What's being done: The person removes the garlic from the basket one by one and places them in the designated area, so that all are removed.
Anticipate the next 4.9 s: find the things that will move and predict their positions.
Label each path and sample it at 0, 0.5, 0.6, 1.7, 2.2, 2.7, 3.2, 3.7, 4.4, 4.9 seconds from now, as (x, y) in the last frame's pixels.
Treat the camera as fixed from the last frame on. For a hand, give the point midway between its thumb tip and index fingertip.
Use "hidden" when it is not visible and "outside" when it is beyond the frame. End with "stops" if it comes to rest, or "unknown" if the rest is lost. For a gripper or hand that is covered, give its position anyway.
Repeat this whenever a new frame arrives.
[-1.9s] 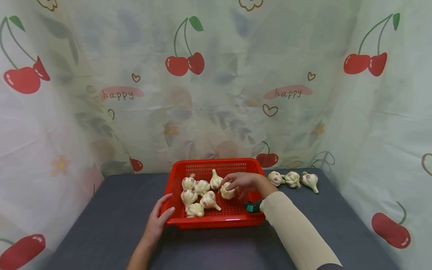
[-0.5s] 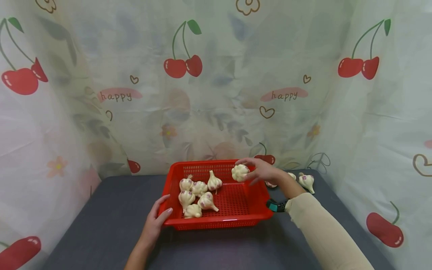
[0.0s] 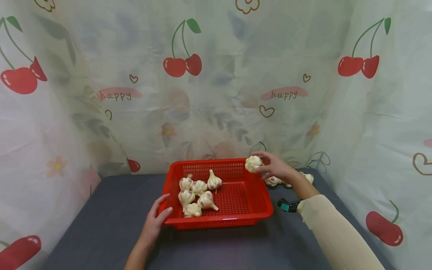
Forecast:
white garlic bulb: (254, 164) (268, 167) (269, 168) (276, 190) stops
right hand: (252, 161) (267, 162) (268, 164) (273, 185) (272, 187) (276, 176) (270, 160) (254, 153) (235, 158) (224, 163)

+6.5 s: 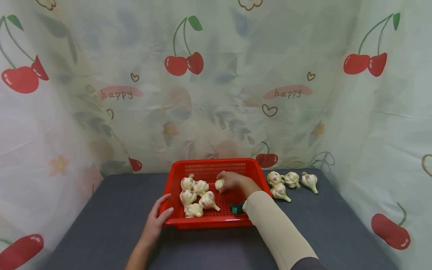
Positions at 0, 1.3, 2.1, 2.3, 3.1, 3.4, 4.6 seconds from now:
white garlic bulb: (220, 184) (235, 173) (259, 159) (266, 158) (292, 176) (297, 186) (296, 193)
right hand: (218, 184) (233, 171) (256, 157) (263, 156) (290, 171) (296, 179) (298, 184)

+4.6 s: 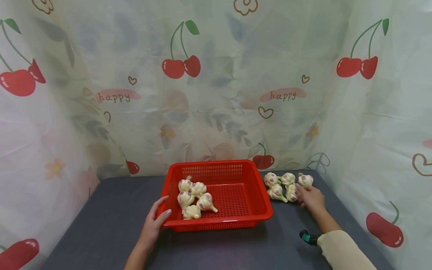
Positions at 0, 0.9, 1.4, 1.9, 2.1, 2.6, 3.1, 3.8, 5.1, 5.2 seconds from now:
white garlic bulb: (205, 202) (205, 202) (205, 202) (205, 202) (205, 202) (205, 202) (205, 202) (205, 202) (227, 197) (229, 196)
right hand: (295, 185) (279, 162) (262, 156) (243, 158) (236, 162) (222, 171) (210, 181) (201, 191) (221, 194) (224, 194)

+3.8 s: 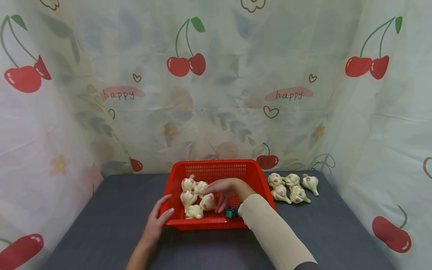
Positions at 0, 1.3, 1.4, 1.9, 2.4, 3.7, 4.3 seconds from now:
white garlic bulb: (209, 202) (230, 197) (232, 196) (238, 187) (240, 176) (283, 173) (306, 185)
right hand: (204, 190) (224, 194) (227, 193) (236, 187) (236, 175) (277, 169) (299, 179)

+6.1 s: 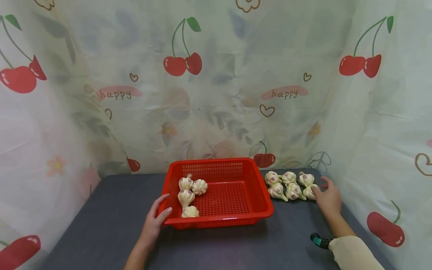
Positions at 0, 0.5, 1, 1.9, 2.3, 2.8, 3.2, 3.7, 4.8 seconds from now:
white garlic bulb: (199, 187) (199, 187) (199, 187) (199, 187) (199, 187) (199, 187) (199, 188) (205, 195) (222, 190)
right hand: (314, 180) (297, 164) (277, 153) (237, 152) (218, 160) (201, 172) (195, 179) (201, 191) (219, 187)

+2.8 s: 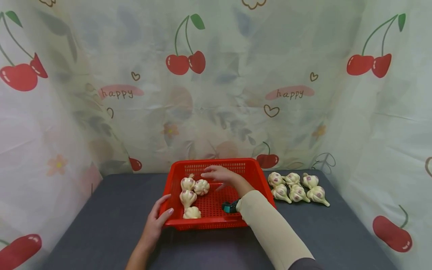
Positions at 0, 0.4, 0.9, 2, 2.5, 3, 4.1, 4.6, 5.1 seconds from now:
white garlic bulb: (202, 187) (201, 188) (208, 196) (225, 192) (230, 183) (248, 177) (289, 189) (291, 203) (290, 209)
right hand: (203, 172) (197, 179) (203, 191) (222, 188) (228, 180) (245, 173) (284, 184) (286, 195) (285, 201)

